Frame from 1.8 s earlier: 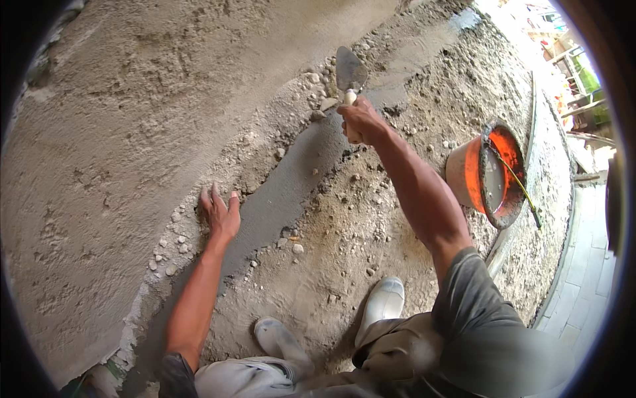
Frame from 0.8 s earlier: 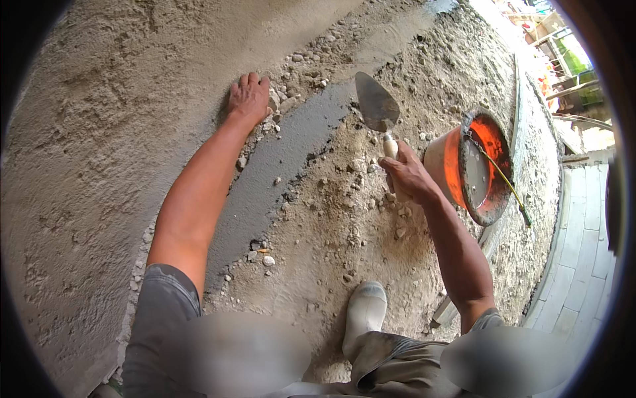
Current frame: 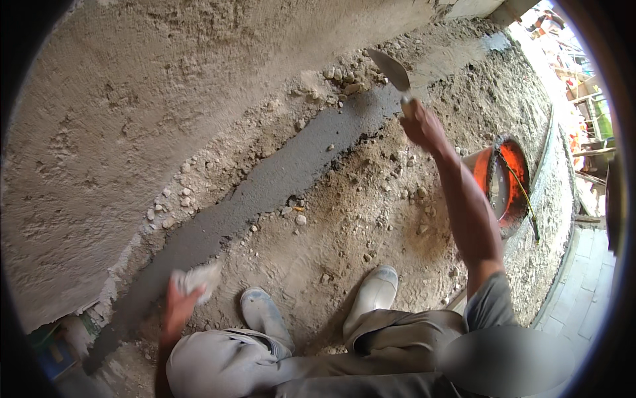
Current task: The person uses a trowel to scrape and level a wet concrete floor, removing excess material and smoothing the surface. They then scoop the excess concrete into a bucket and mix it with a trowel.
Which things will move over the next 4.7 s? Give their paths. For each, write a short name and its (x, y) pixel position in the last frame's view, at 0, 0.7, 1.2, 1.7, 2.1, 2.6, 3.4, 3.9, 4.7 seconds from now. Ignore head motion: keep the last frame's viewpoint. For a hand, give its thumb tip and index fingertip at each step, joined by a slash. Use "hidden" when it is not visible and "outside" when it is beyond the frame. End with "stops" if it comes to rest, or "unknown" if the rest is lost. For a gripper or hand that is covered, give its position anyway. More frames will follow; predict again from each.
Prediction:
metal trowel with wooden handle: (396, 79) (399, 66) (371, 86) (290, 133) (344, 92) (372, 81) (355, 83) (281, 155) (304, 137)
left hand: (203, 289)/(187, 276) (187, 314)/(171, 308) (195, 248)/(182, 232) (199, 193)/(177, 196) (194, 198)/(171, 202) (198, 193)/(175, 196) (199, 192)/(176, 197) (191, 192)/(171, 198) (188, 192)/(171, 199)
right hand: (407, 117)/(408, 105) (407, 89)/(408, 91) (389, 111)/(387, 113) (325, 158)/(325, 150) (349, 127)/(352, 128) (387, 107)/(385, 101) (368, 104)/(370, 106) (313, 184)/(311, 178) (338, 178)/(334, 163)

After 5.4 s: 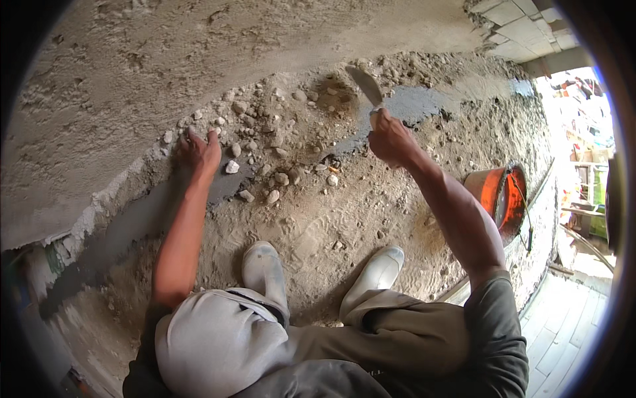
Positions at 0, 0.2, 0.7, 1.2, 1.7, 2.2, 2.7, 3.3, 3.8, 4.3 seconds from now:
metal trowel with wooden handle: (372, 95) (316, 98) (280, 131) (296, 102) (215, 168) (317, 91) (331, 102) (294, 114) (333, 91) (224, 142)
left hand: (209, 130)/(184, 129) (216, 126)/(187, 129) (215, 107)/(201, 111) (187, 132)/(165, 138) (170, 132)/(163, 139) (186, 140)/(167, 141) (190, 150)/(173, 149) (189, 152)/(171, 152) (191, 149)/(174, 149) (184, 147)/(175, 148)
right hand: (376, 133)/(374, 123) (320, 139)/(323, 123) (306, 171)/(300, 169) (304, 151)/(300, 135) (255, 202)/(246, 193) (320, 148)/(326, 142) (345, 148)/(341, 140) (321, 148)/(325, 147) (342, 131)/(345, 127) (231, 193)/(239, 177)

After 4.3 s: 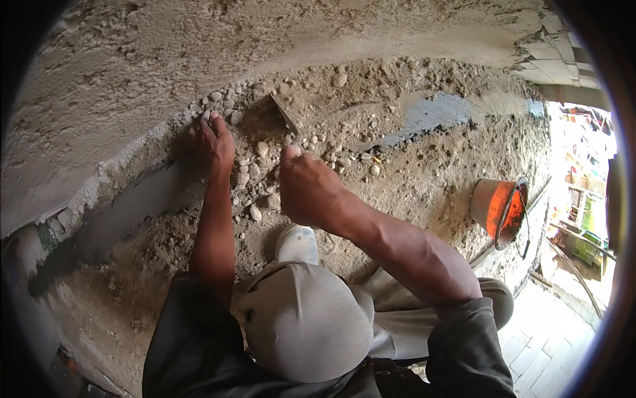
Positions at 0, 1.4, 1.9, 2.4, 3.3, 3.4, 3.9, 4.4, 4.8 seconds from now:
metal trowel with wooden handle: (289, 122) (391, 162) (305, 176) (232, 224) (343, 103) (303, 113) (267, 136) (319, 129) (250, 139)
left hand: (220, 116)/(205, 116) (191, 208)/(192, 202) (220, 189)/(204, 174) (206, 284)/(188, 278) (144, 170)/(128, 167) (138, 167)/(121, 167) (156, 143)/(142, 148) (145, 144)/(142, 153) (147, 142)/(143, 151)
right hand: (294, 179)/(300, 162) (390, 184)/(387, 174) (332, 233)/(331, 211) (274, 246)/(262, 222) (311, 138)/(316, 142) (292, 149)/(297, 150) (248, 164)/(253, 167) (307, 162)/(312, 162) (233, 174)/(233, 167)

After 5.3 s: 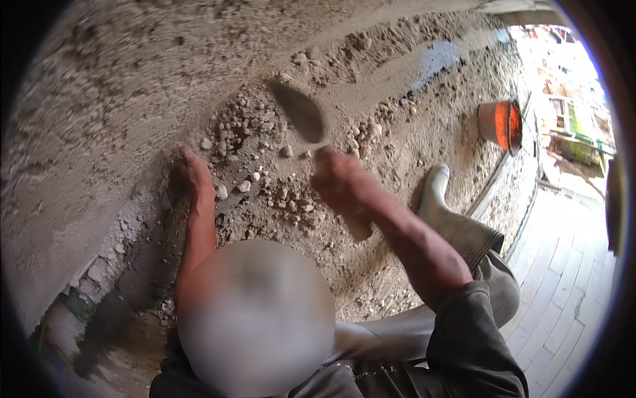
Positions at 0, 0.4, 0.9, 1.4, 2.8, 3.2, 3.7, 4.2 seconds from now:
metal trowel with wooden handle: (309, 124) (308, 111) (359, 78) (296, 119) (240, 178) (293, 109) (284, 116) (279, 114)
left hand: (184, 143)/(178, 152) (192, 136)/(183, 153) (190, 142)/(183, 154) (194, 136)/(178, 151) (182, 141)/(181, 146) (191, 150)/(176, 154) (193, 137)/(186, 144) (213, 124)/(201, 127)
right hand: (332, 172)/(336, 167) (283, 147)/(288, 150) (351, 120)/(357, 120) (301, 176)/(296, 163) (268, 226)/(267, 215) (317, 153)/(320, 154) (320, 161)/(327, 163) (325, 145)/(325, 137)

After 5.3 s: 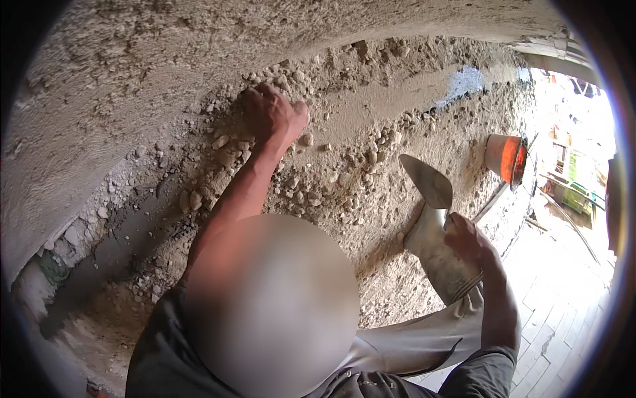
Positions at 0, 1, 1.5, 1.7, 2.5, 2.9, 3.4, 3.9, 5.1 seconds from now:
metal trowel with wooden handle: (433, 191) (424, 183) (424, 181) (427, 183) (415, 193) (416, 192) (417, 195) (414, 196) (412, 198)
left hand: (299, 101)/(260, 83) (293, 84)/(259, 77) (287, 97)/(264, 78) (289, 97)/(270, 78) (282, 92)/(255, 76) (297, 94)/(258, 73) (300, 95)/(273, 81) (297, 93)/(263, 89) (286, 82)/(250, 71)
right hand: (450, 235)/(449, 226) (431, 232)/(437, 211) (429, 230)/(434, 215) (430, 231)/(434, 216) (419, 244)/(419, 238) (421, 232)/(428, 215) (419, 237)/(424, 215) (417, 246)/(418, 225) (421, 244)/(420, 235)

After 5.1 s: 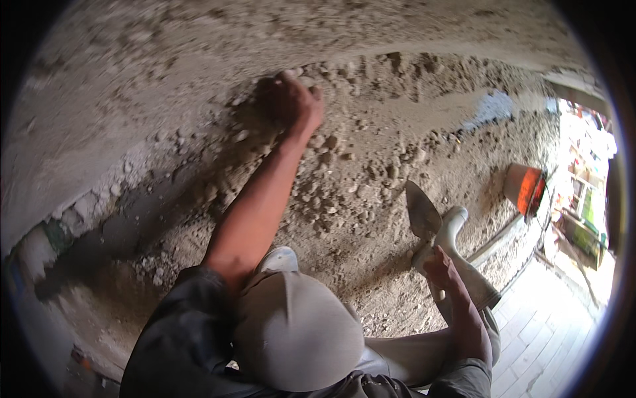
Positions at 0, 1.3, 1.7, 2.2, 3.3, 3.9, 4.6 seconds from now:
metal trowel with wooden handle: (425, 221) (350, 148) (272, 193) (236, 175) (411, 140) (448, 130) (363, 146)
left hand: (318, 87)/(282, 72) (213, 313)/(205, 308) (188, 277)/(175, 268) (162, 205)/(151, 184) (256, 201)/(255, 170) (248, 252)/(250, 232) (254, 249)/(254, 233)
right hand: (427, 268)/(428, 259) (341, 190)/(339, 190) (306, 233)/(305, 220) (258, 232)/(259, 218) (407, 192)/(404, 189) (452, 162)/(449, 162) (381, 188)/(386, 176)

